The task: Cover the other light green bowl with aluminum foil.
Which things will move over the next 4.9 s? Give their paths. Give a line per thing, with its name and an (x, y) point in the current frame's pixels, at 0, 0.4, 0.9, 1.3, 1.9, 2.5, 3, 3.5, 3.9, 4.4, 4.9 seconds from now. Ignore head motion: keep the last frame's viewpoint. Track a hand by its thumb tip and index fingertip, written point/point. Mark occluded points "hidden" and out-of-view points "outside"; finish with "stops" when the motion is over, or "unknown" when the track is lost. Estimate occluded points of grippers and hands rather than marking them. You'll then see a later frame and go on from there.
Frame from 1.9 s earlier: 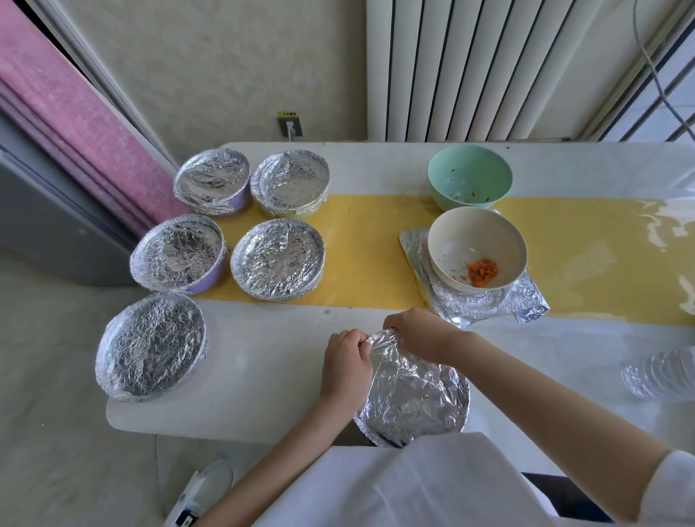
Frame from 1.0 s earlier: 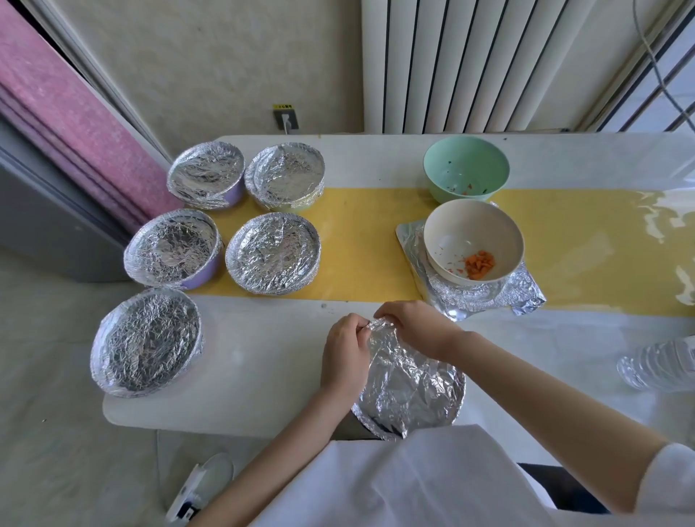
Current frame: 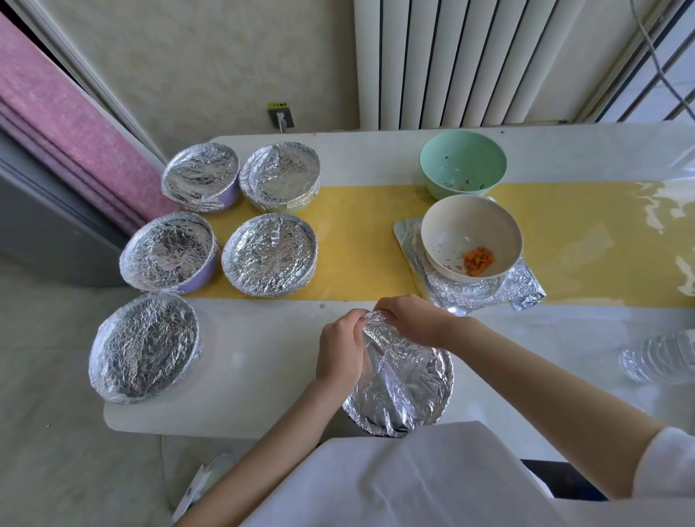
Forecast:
left hand: (359, 315)/(365, 313) (349, 320)/(360, 315) (347, 321)/(352, 322) (345, 329)/(351, 320) (351, 320)/(360, 326) (340, 337)/(360, 309) (366, 308)/(372, 307) (365, 313)/(368, 318) (353, 325)/(366, 302) (366, 309)/(373, 306) (357, 315)/(364, 318)
right hand: (384, 310)/(377, 321) (388, 308)/(375, 308) (384, 309)/(373, 315) (387, 308)/(376, 306) (398, 306)/(382, 313) (391, 306)/(382, 302) (408, 310)/(397, 321) (401, 308)/(384, 317) (389, 304)/(382, 300) (403, 308)/(397, 311) (386, 304)/(380, 307)

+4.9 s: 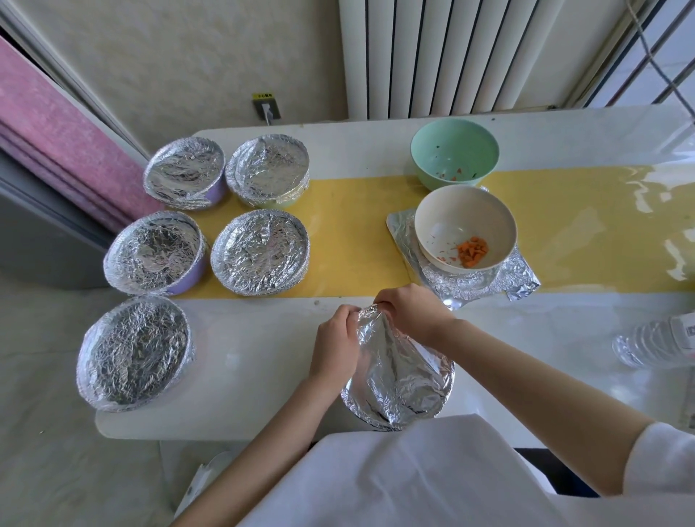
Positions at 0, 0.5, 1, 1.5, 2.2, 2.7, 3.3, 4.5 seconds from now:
foil-covered yellow bowl: (396, 367) (397, 367) (394, 369) (396, 374) (395, 375) (395, 371) (396, 372) (406, 381)
left hand: (352, 312)/(359, 314) (343, 318)/(354, 320) (350, 310)/(360, 309) (359, 311)/(365, 313) (364, 311)/(372, 315) (358, 310)/(366, 309) (357, 312)/(363, 311) (367, 322)/(369, 325)
right hand: (381, 299)/(375, 302) (380, 296)/(371, 300) (380, 302)/(371, 305) (390, 310)/(380, 315) (394, 328)/(385, 311) (413, 312)/(409, 321) (405, 319)/(396, 324) (392, 314)/(377, 321)

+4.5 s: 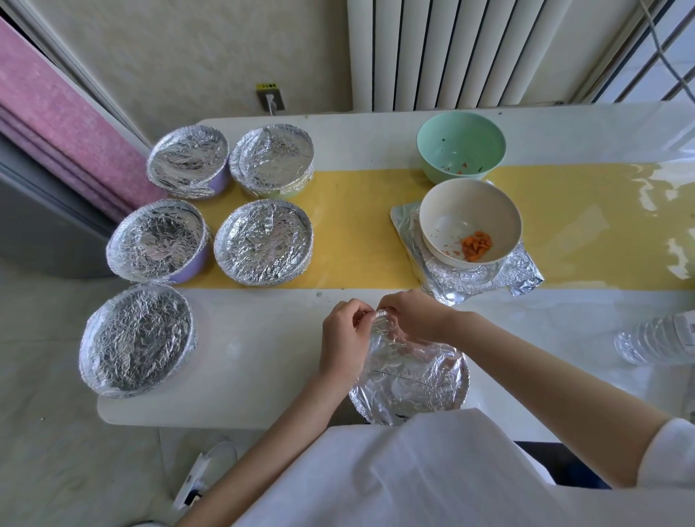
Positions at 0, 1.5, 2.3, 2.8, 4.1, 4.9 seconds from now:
foil-covered yellow bowl: (407, 373) (415, 371) (408, 368) (408, 365) (397, 369) (395, 365)
left hand: (370, 313)/(372, 316) (375, 309)/(381, 310) (364, 311)/(372, 310) (360, 314)/(368, 303) (356, 311)/(363, 315) (352, 311)/(362, 305)
right hand: (395, 306)/(379, 313) (398, 312)/(385, 308) (404, 305)/(389, 309) (396, 304)/(384, 299) (413, 315)/(382, 299) (402, 304)/(381, 294)

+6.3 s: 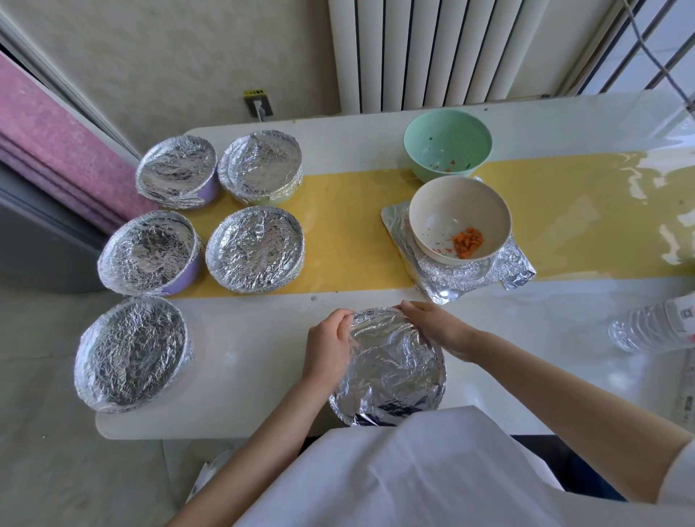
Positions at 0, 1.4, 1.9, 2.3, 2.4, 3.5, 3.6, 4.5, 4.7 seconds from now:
foil-covered yellow bowl: (388, 368) (387, 367) (379, 361) (360, 298) (356, 256) (353, 114) (354, 114) (367, 119) (367, 119)
crinkled foil sheet with round imprint: (455, 269) (455, 269) (455, 269) (455, 269) (455, 269) (455, 269) (455, 269) (455, 269) (432, 218)
left hand: (346, 315)/(354, 318) (344, 312)/(351, 312) (338, 311)/(348, 305) (325, 266)/(334, 259) (318, 241)/(328, 233) (300, 152)/(305, 143) (303, 154)/(308, 147) (405, 249)/(396, 247) (409, 253)/(399, 250)
right hand: (398, 301)/(392, 320) (388, 303)/(373, 303) (391, 300)/(382, 296) (402, 265)/(388, 260) (396, 232)/(383, 228) (434, 199)/(421, 195) (434, 199)/(420, 195) (495, 228)/(516, 209) (504, 242)/(497, 240)

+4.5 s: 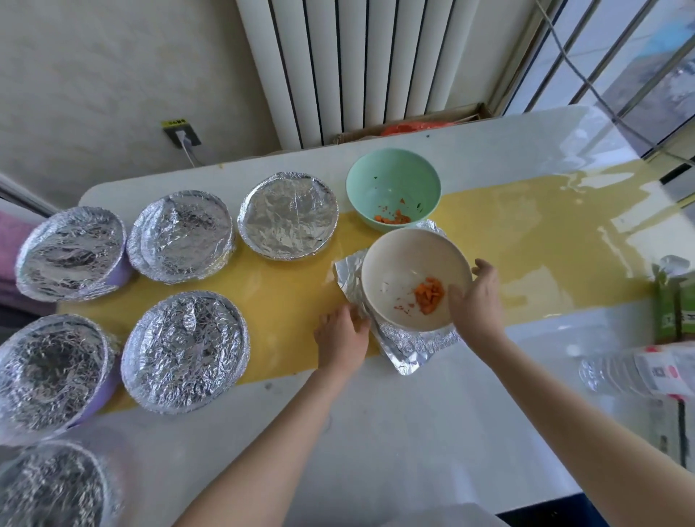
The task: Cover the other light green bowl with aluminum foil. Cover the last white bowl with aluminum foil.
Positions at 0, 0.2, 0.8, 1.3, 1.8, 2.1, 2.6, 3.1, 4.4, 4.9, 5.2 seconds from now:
light green bowl: (393, 189) (393, 189) (393, 189) (393, 189) (393, 189) (393, 189) (395, 189) (395, 191) outside outside outside
white bowl with carrot pieces: (417, 279) (419, 280) (428, 282) (425, 278) (386, 300) stops
crinkled foil sheet with round imprint: (391, 328) (389, 327) (366, 324) (355, 309) (252, 297) (236, 276) (248, 251) (230, 284) outside outside outside
smoother aluminum foil sheet: hidden hidden (425, 360) (389, 359) stops
left hand: (366, 314)/(356, 310) (370, 318)/(360, 314) (323, 321)/(322, 332) (313, 313)/(307, 323) (214, 316)/(209, 320) (198, 300)/(191, 299) (210, 275)/(203, 275) (189, 303)/(185, 311) outside outside outside
right hand: (458, 286)/(477, 261) (469, 299)/(461, 293) (476, 317)/(464, 308) (465, 318)/(453, 309) (435, 321)/(433, 312) (413, 266)/(407, 241) (400, 231)/(383, 217) (393, 214)/(392, 228) (307, 524)/outside outside/(280, 509) (251, 520)/(290, 444)

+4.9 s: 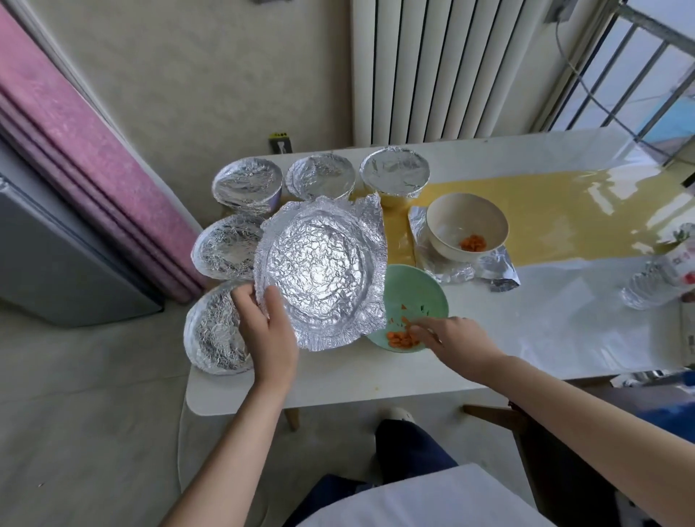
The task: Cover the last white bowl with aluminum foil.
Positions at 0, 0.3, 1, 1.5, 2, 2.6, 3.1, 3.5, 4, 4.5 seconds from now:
light green bowl: (404, 308) (418, 305) (418, 305) hidden hidden hidden hidden hidden hidden hidden
crinkled foil sheet with round imprint: (321, 272) (350, 291) (389, 291) (404, 300) (403, 296) (402, 298) (399, 307) stops
left hand: (271, 286)/(269, 293) (297, 298)/(297, 303) (341, 304)/(328, 305) (363, 271)/(344, 283) (357, 269)/(346, 279) (356, 272)/(353, 282) (346, 283)/(349, 297) (347, 282)/(348, 299) (396, 297)/(399, 284) (398, 316)/(394, 297)
right hand: (412, 325)/(407, 320) (407, 289)/(421, 269) (439, 295)/(446, 301) (430, 278)/(443, 273) (422, 257)/(434, 262) (440, 263)/(446, 276) (441, 270)/(441, 281) (439, 266)/(442, 278) (442, 262)/(447, 272) (409, 287)/(407, 262)

